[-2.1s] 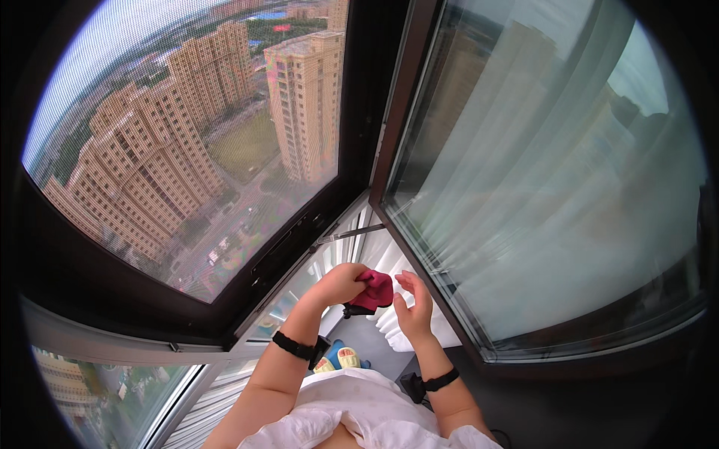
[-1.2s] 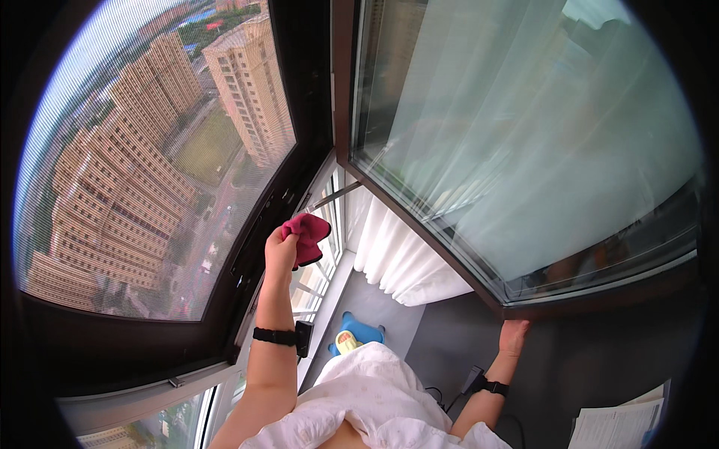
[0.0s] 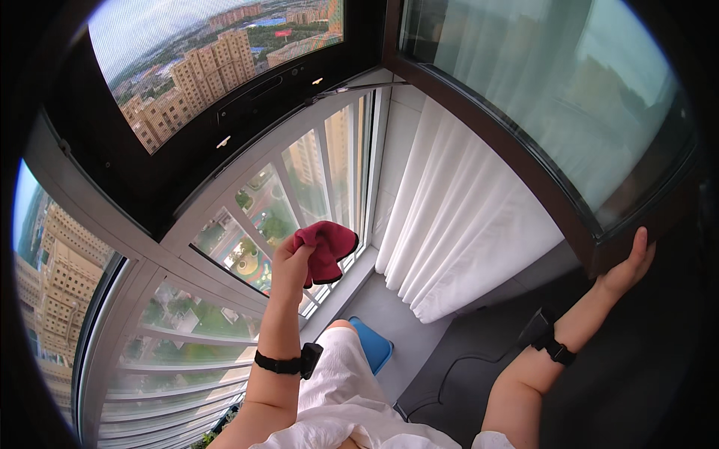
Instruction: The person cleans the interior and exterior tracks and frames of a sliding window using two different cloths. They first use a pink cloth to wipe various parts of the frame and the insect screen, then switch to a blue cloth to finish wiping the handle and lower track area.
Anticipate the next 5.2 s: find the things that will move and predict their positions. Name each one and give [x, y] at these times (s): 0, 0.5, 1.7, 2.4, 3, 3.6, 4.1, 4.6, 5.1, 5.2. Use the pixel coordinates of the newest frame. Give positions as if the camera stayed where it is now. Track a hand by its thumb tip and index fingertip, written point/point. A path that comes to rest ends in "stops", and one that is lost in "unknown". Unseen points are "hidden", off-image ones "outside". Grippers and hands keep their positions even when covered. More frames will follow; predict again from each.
pink and dark gray two-sided cloth: [325, 249] [258, 344] [131, 210] [144, 170] [141, 200] [329, 332] [378, 331] [375, 334] [370, 328] [359, 334]
hinged window sash with handle: [539, 95] [541, 22] hidden hidden [198, 21] stops
left hand: [311, 241]/[315, 231] [237, 341]/[239, 327] [95, 197]/[110, 174] [118, 171]/[130, 150] [108, 184]/[132, 169] [298, 308]/[314, 301] [352, 353]/[357, 317] [356, 353]/[367, 334] [334, 325]/[345, 325] [309, 313]/[323, 314]
right hand: [645, 228]/[645, 211] [631, 229]/[639, 225] unknown

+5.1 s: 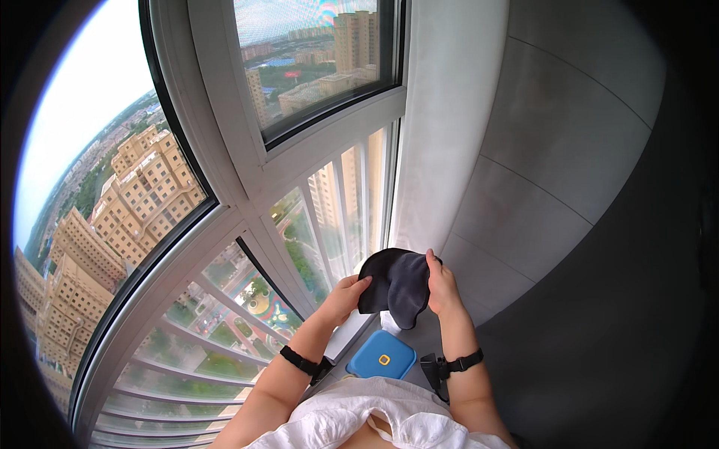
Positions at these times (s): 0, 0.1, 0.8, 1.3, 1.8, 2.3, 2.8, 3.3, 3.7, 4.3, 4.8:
pink and dark gray two-sided cloth: [395, 283] [387, 289] [352, 328] [343, 344] [354, 354] [404, 381] [387, 331] [413, 360] [330, 386] [394, 397] [373, 448]
blue plastic stool: [383, 359] [383, 359] [383, 359] [383, 359] [383, 359] [383, 359] [383, 359] [383, 359] [383, 359] [389, 359] [375, 413]
left hand: [368, 278]/[376, 282] [350, 268]/[359, 273] [319, 329]/[313, 323] [323, 338]/[320, 342] [349, 347]/[350, 344] [343, 367]/[344, 368] [324, 374]/[326, 375] [353, 348]/[351, 349] [350, 352]/[348, 352] [359, 359]/[353, 354] [363, 391]/[356, 392]
right hand: [432, 249]/[414, 258] [425, 252]/[403, 266] [384, 324]/[386, 315] [363, 318]/[364, 317] [362, 355]/[365, 347] [404, 375]/[409, 379] [379, 337]/[381, 333] [407, 371]/[411, 360] [338, 380]/[335, 379] [400, 383]/[400, 382] [376, 443]/[380, 436]

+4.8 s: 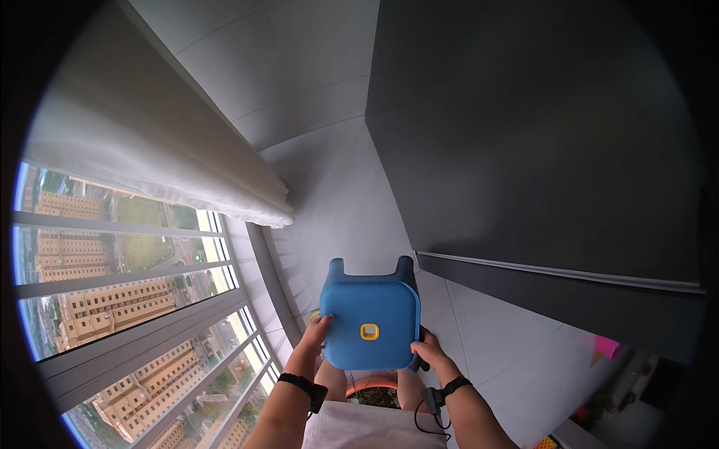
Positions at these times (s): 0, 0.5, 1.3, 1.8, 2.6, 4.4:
pink and dark gray two-sided cloth: [419, 354] [462, 381] [487, 442] outside [524, 437] [547, 417]
blue plastic stool: [370, 329] [428, 355] [530, 407] [545, 441] [547, 445] outside
left hand: [331, 315]/[329, 317] [388, 337]/[382, 328] [545, 327]/[534, 321] [588, 306]/[580, 308] [598, 392]/[595, 390] [576, 420]/[573, 419]
right hand: [413, 346]/[407, 331] [458, 370]/[456, 368] [503, 432]/[500, 429] outside [524, 443]/[524, 440] [552, 420]/[543, 415]

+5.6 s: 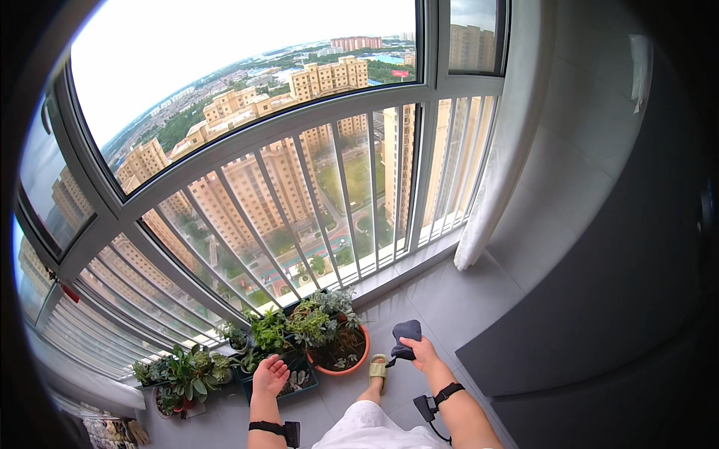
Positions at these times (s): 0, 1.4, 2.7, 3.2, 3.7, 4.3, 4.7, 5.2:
pink and dark gray two-sided cloth: [406, 339] [505, 140] [487, 112] [500, 115] [492, 131] [493, 121] [488, 147] [493, 125]
white sheer curtain: [517, 135] [539, 113] [529, 123] stops
left hand: [268, 359]/[275, 357] [451, 160]/[452, 158] [459, 129]/[456, 131] [457, 132]/[455, 132] stops
right hand: [400, 337]/[400, 331] [504, 136]/[505, 138] [487, 111]/[491, 108] [502, 115]/[505, 114] [493, 131]/[495, 129] [493, 119]/[494, 119] [486, 148]/[486, 148] [490, 127]/[488, 125]

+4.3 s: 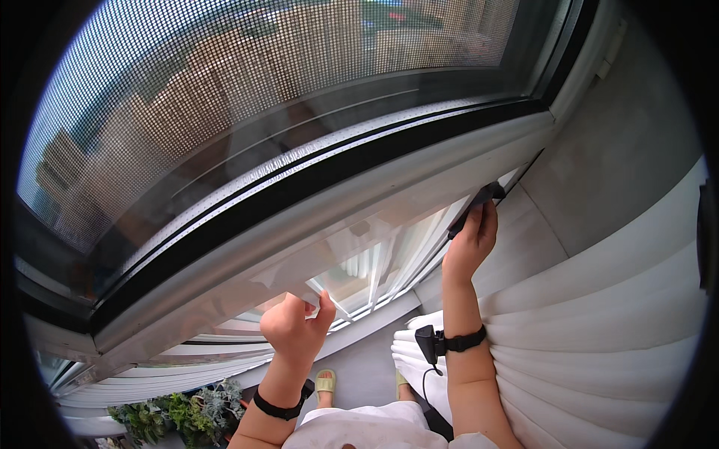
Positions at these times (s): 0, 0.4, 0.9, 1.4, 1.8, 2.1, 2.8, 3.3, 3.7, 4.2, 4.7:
pink and dark gray two-sided cloth: [476, 205] [450, 239] [474, 217] [449, 244] [424, 272] [433, 260] [402, 275] [430, 238] [395, 287] [436, 228] [405, 258]
right hand: [479, 205]/[482, 193] [443, 247]/[446, 239] [461, 225]/[460, 211] [452, 244]/[449, 237] [428, 270]/[432, 263] [435, 255]/[430, 247] [394, 285]/[399, 270] [411, 258]/[411, 238] [399, 286]/[396, 279] [410, 249]/[411, 231] [397, 281]/[396, 261]

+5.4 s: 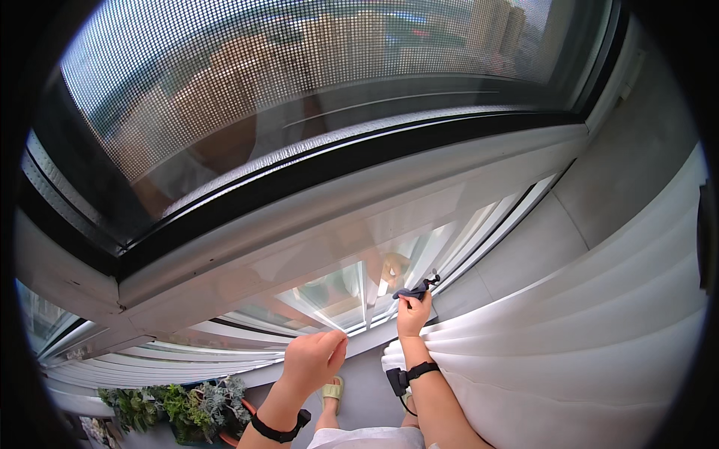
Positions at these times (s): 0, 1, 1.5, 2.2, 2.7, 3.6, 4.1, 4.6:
pink and dark gray two-sided cloth: [416, 290] [411, 253] [394, 302] [388, 302] [388, 261] [380, 257] [376, 312] [354, 271]
left hand: [343, 343]/[342, 341] [316, 315]/[303, 321] [326, 315]/[308, 328] [322, 314]/[307, 323] [320, 313]/[306, 323] [322, 312]/[309, 324] [323, 314]/[308, 326] [305, 329]/[294, 340]
right hand: [403, 297]/[403, 295] [398, 278]/[407, 271] [391, 299]/[397, 292] [382, 303]/[386, 293] [374, 271]/[395, 255] [370, 253]/[398, 247] [369, 316]/[381, 310] [322, 297]/[338, 276]

